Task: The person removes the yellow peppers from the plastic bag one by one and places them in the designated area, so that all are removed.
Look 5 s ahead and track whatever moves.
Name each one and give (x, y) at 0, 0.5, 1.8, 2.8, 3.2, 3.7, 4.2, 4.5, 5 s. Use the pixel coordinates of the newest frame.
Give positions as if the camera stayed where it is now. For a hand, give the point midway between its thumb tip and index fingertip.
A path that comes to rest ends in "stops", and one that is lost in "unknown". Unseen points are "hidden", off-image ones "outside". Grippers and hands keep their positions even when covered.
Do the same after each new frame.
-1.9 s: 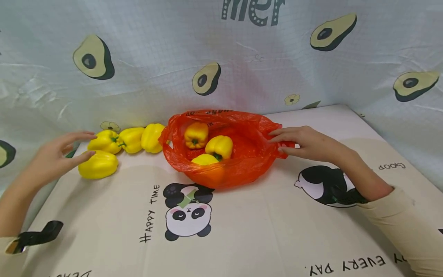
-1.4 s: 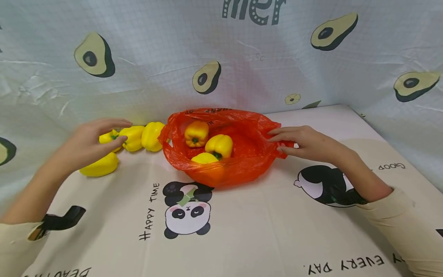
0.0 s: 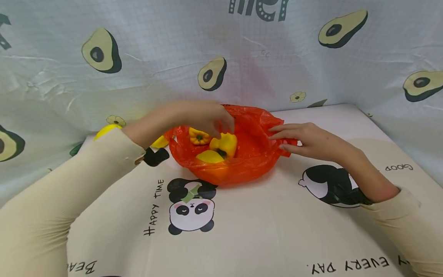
yellow bell pepper: (224, 145) (224, 145) (221, 146) (222, 148) (221, 144) (219, 137) (207, 117) (193, 112) (188, 118)
left hand: (223, 139) (228, 143) (221, 147) (228, 152) (225, 148) (221, 141) (208, 117) (193, 111) (188, 118)

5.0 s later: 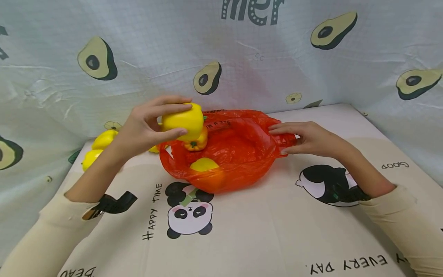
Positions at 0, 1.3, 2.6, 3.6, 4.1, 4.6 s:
yellow bell pepper: (183, 122) (162, 145) (140, 153) (142, 156) (138, 158) (125, 156)
red plastic bag: (224, 151) (234, 148) stops
left hand: (184, 122) (164, 148) (141, 157) (143, 154) (140, 157) (126, 152)
right hand: (274, 145) (284, 135) (288, 139) stops

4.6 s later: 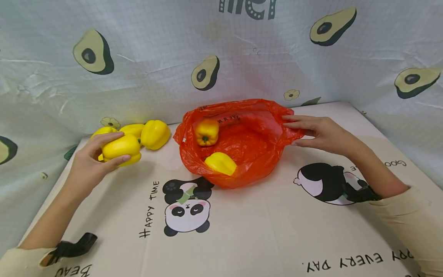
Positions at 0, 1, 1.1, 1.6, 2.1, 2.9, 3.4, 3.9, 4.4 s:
yellow bell pepper: (122, 150) (125, 152) (127, 154) (122, 160) (128, 155) (128, 154) (134, 158) stops
left hand: (123, 147) (129, 152) (129, 153) (124, 160) (127, 156) (125, 155) (128, 146) (146, 125) (187, 127)

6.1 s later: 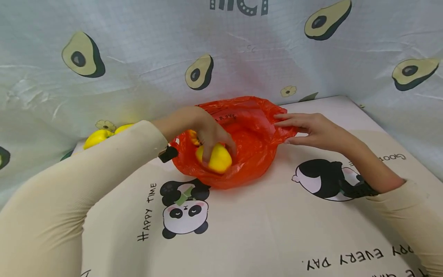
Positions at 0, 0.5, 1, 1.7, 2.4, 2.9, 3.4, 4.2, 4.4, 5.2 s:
yellow bell pepper: (215, 158) (214, 142) (217, 133) (212, 132) (196, 137) (185, 144) (173, 156) (152, 162) (148, 162) (146, 165)
left hand: (216, 162) (215, 148) (225, 137) (221, 133) (204, 135) (192, 140) (178, 151) (157, 156) (155, 156) (151, 158)

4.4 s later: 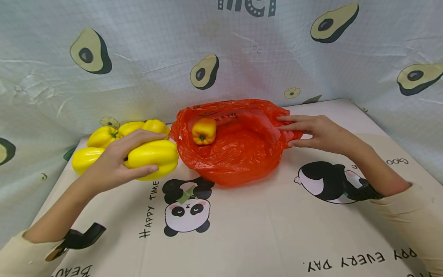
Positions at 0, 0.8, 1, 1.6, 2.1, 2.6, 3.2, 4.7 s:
yellow bell pepper: (152, 159) (149, 162) (148, 163) (147, 156) (145, 151) (143, 147) (149, 149) (154, 150)
left hand: (159, 153) (155, 155) (156, 156) (154, 156) (150, 152) (149, 148) (153, 150) (156, 149)

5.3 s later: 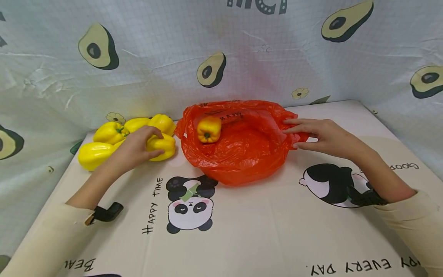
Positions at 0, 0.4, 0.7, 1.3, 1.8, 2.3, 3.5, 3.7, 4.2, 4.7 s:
yellow bell pepper: (209, 129) (209, 129) (209, 129) (209, 129) (209, 129) (207, 130) (215, 127) (218, 129) (226, 133) (200, 128)
left hand: (161, 145) (164, 131) (176, 118) (221, 123) (226, 126) (215, 125) (221, 132) (224, 131) (232, 139) (207, 136)
right hand: (286, 141) (287, 142) (287, 144) (286, 142) (282, 141) (281, 144) (280, 148) (280, 147) (281, 147) (286, 147)

